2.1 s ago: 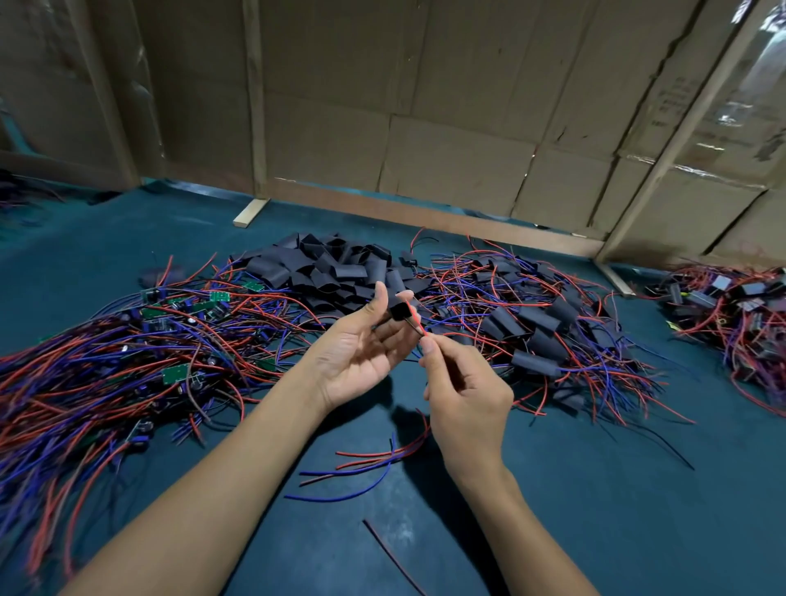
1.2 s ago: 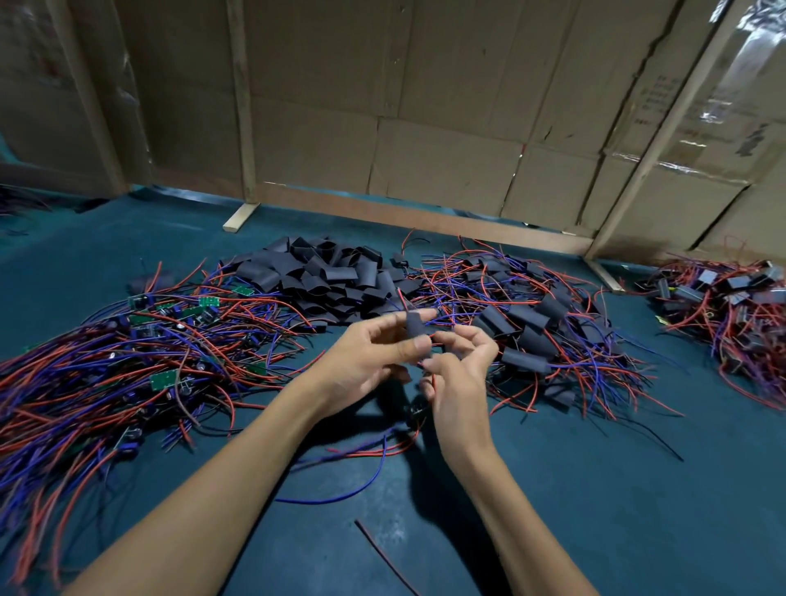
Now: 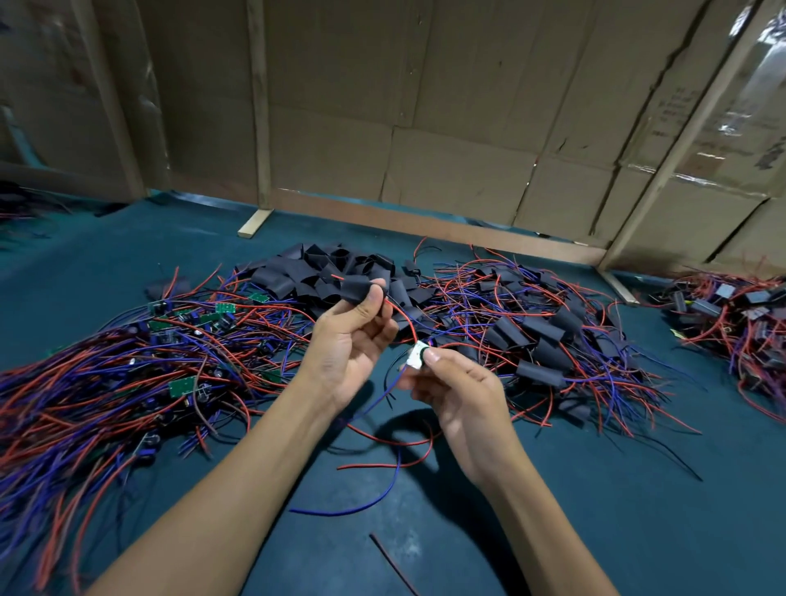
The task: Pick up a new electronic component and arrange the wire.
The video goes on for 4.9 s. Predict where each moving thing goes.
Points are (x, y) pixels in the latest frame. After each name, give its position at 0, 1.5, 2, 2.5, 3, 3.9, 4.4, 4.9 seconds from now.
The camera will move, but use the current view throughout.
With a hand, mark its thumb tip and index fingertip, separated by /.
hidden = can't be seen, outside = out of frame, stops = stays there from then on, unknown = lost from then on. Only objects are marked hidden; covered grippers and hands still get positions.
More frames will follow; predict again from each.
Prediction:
black sleeve: (357, 289) (380, 347) (375, 358) (391, 357) (398, 362) (546, 287) (547, 316) (547, 316)
circuit board with wires: (418, 356) (403, 361) (389, 366) (404, 366) (399, 363) (546, 288) hidden hidden
left hand: (384, 296)/(390, 286) (386, 293)/(385, 305) (374, 296)/(386, 309) (387, 289)/(392, 300) (398, 298)/(400, 298) (356, 319)/(331, 312) (282, 321)/(273, 329) (391, 276)/(396, 276)
right hand: (424, 355)/(414, 357) (413, 377)/(410, 359) (406, 380)/(398, 362) (405, 374)/(418, 365) (408, 372)/(417, 365) (571, 304)/(573, 287) (420, 337)/(413, 323) (356, 371)/(363, 338)

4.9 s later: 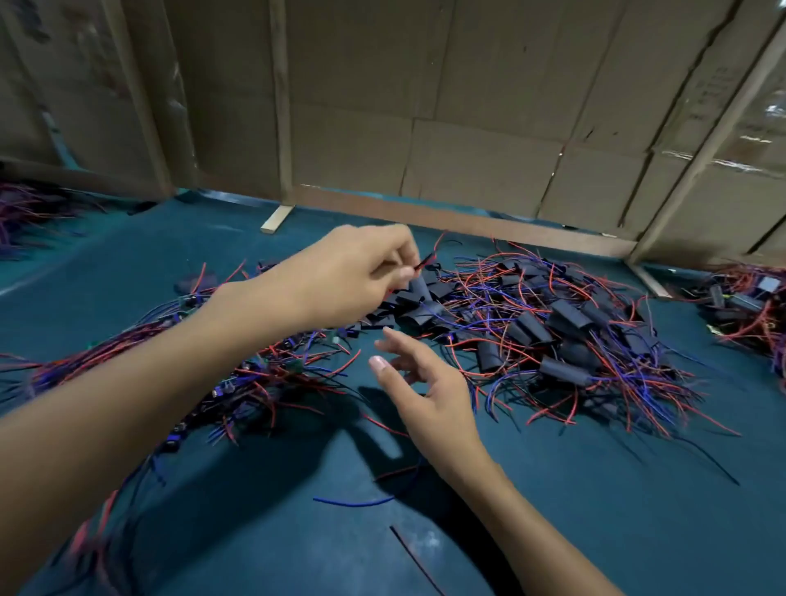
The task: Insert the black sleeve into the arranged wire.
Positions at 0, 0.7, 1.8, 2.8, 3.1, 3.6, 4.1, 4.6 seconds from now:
circuit board with wires: (368, 301) (465, 346) (542, 332) (545, 327) (537, 331) (499, 329) (494, 317) (482, 315)
black sleeve: hidden hidden hidden (430, 277) (429, 265) (438, 293) (458, 311) (464, 311)
circuit board with wires: hidden (448, 399) (453, 415) stops
left hand: (409, 270)/(413, 270) (471, 240)/(459, 231) (442, 325)/(422, 303) (428, 292)/(436, 277) (424, 281)/(435, 263) (434, 308)/(452, 285) (459, 326)/(476, 302) (462, 325)/(482, 306)
right hand: (374, 365)/(380, 332) (461, 323)/(443, 313) (555, 316)/(523, 317) (544, 308)/(523, 299) (527, 312)/(509, 308) (491, 334)/(483, 298) (492, 328)/(513, 305) (490, 328)/(493, 316)

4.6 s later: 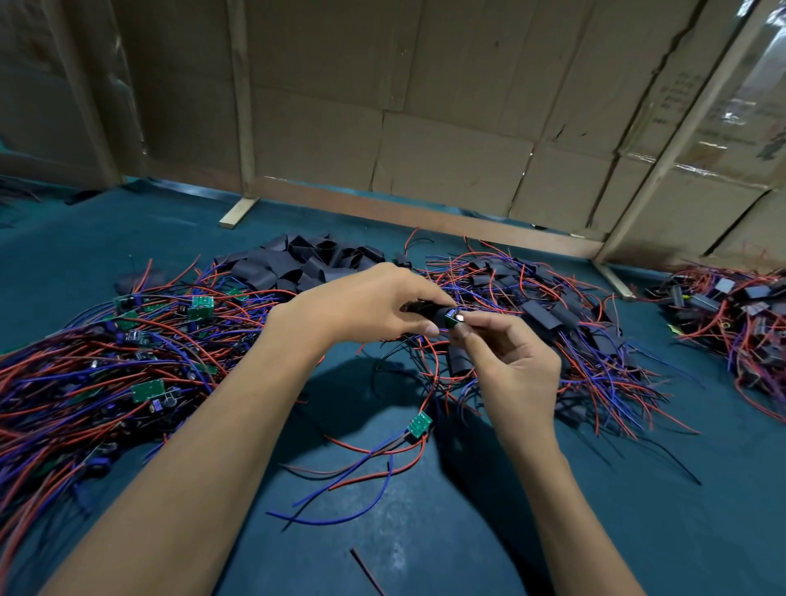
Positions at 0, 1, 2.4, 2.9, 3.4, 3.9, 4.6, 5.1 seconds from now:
circuit board with wires: (453, 317) (564, 268) hidden hidden hidden hidden hidden hidden
black sleeve: (435, 313) (563, 266) hidden hidden hidden hidden hidden hidden
circuit board with wires: (419, 425) (419, 425) (545, 299) (555, 303) (566, 305) (557, 307) (531, 307) (485, 316)
black sleeve: hidden hidden (397, 282) (415, 309) (412, 313) (403, 308) (417, 319) (451, 318)
left hand: (432, 328)/(453, 307) (340, 275)/(347, 237) (384, 284)/(412, 270) (403, 312)/(424, 307) (403, 330)/(421, 310) (405, 322)/(418, 298) (411, 334)/(429, 307) (448, 333)/(461, 307)
right hand: (461, 331)/(465, 318) (571, 315)/(574, 286) (544, 306)/(538, 285) (559, 304)/(549, 289) (571, 303)/(562, 291) (556, 309)/(549, 291) (530, 310)/(523, 294) (486, 327)/(485, 310)

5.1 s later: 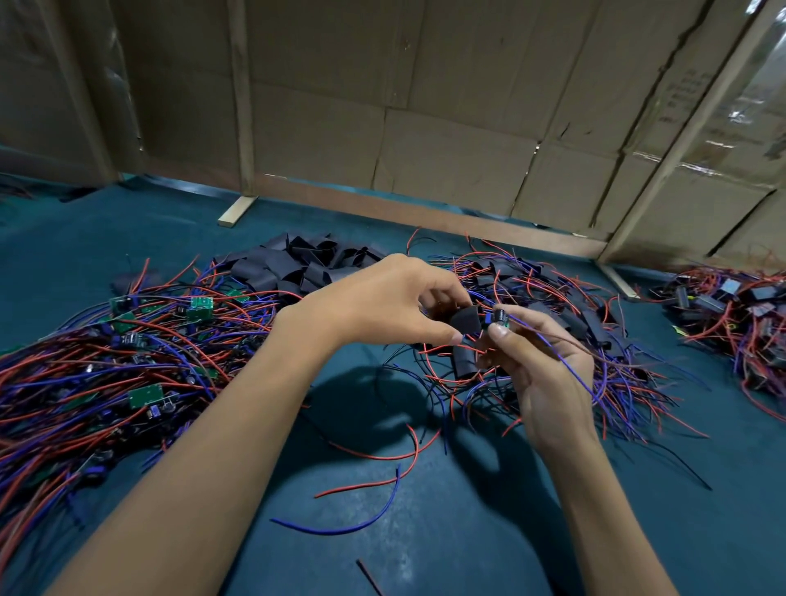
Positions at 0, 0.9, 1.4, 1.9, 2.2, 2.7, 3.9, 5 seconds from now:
circuit board with wires: (496, 320) (481, 325) (477, 323) hidden hidden hidden hidden hidden
black sleeve: (464, 322) (456, 319) (466, 321) (510, 301) stops
circuit board with wires: hidden hidden hidden hidden hidden hidden (271, 380) (377, 402)
black sleeve: hidden hidden hidden hidden hidden hidden (320, 249) (355, 253)
left hand: (457, 336)/(470, 310) (446, 328)/(470, 306) (458, 332)/(477, 309) (368, 299)/(362, 250) (344, 311)/(332, 285) (353, 316)/(337, 281) (325, 200)/(322, 260) (357, 270)/(380, 253)
right hand: (497, 330)/(494, 313) (502, 335)/(491, 317) (490, 332)/(487, 324) (556, 322)/(559, 299) (556, 317)/(560, 315) (427, 358)/(423, 351) (244, 392)/(255, 369) (340, 414)/(355, 398)

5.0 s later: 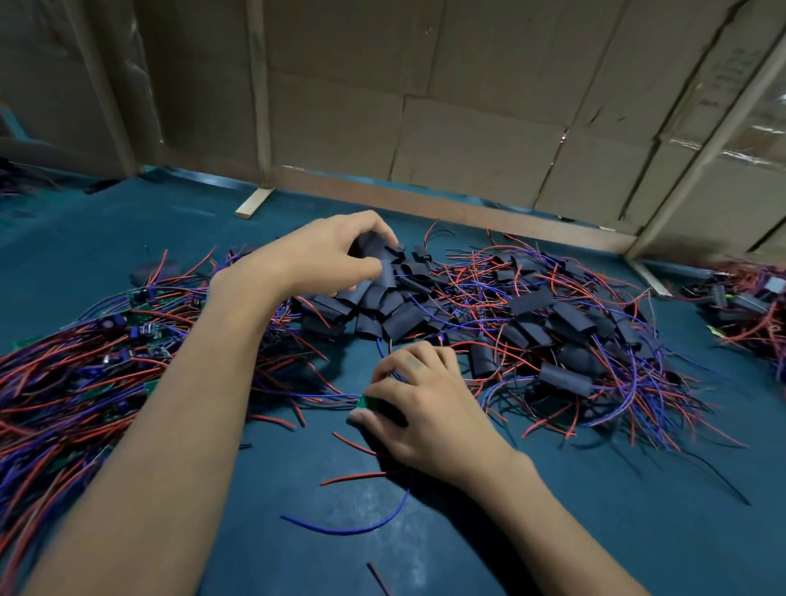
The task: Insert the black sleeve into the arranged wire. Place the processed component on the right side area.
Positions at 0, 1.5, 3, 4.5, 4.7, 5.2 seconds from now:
circuit board with wires: (391, 399) (526, 326) (529, 333) (481, 309) (483, 310) hidden
black sleeve: (370, 246) (374, 279) (400, 300) (461, 309) (466, 311) (566, 308)
circuit board with wires: (365, 403) (426, 403) stops
left hand: (372, 263)/(396, 246) (353, 298)/(417, 280) (385, 316)/(447, 300) (460, 320)/(503, 282) (462, 322)/(506, 279) (346, 298)/(327, 254)
right hand: (352, 412)/(368, 395) (515, 312)/(515, 323) (515, 312)/(516, 318) (487, 319)/(488, 312) (497, 315)/(491, 309) (589, 311)/(640, 297)

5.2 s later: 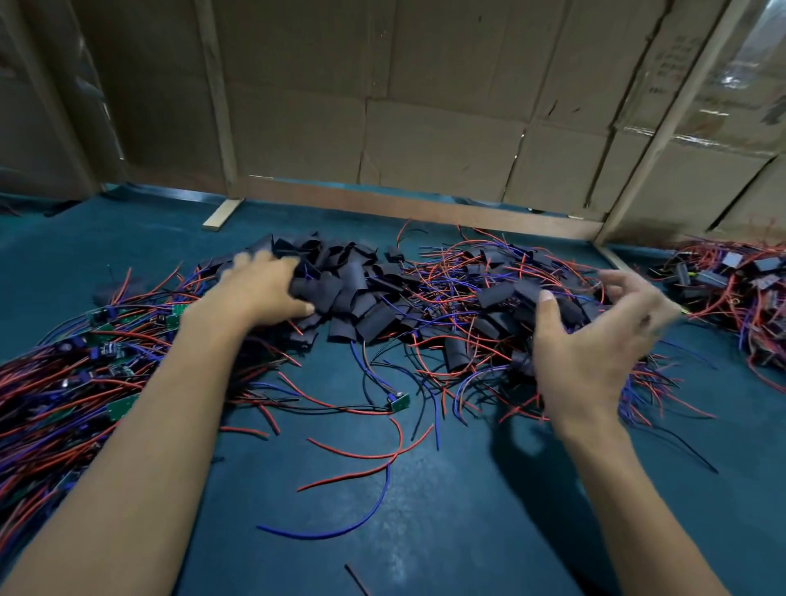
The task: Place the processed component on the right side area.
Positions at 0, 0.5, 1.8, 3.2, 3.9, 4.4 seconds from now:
circuit board with wires: (399, 402) (402, 395) (516, 332) hidden (536, 315) (462, 320)
black sleeve: hidden (313, 278) (392, 250) hidden (475, 331) (453, 328)
left hand: (317, 303)/(296, 260) (313, 274)/(310, 276) (409, 233)/(427, 214) unknown
right hand: (550, 297)/(597, 280) (407, 402)/(391, 387) (516, 285)/(489, 260) unknown

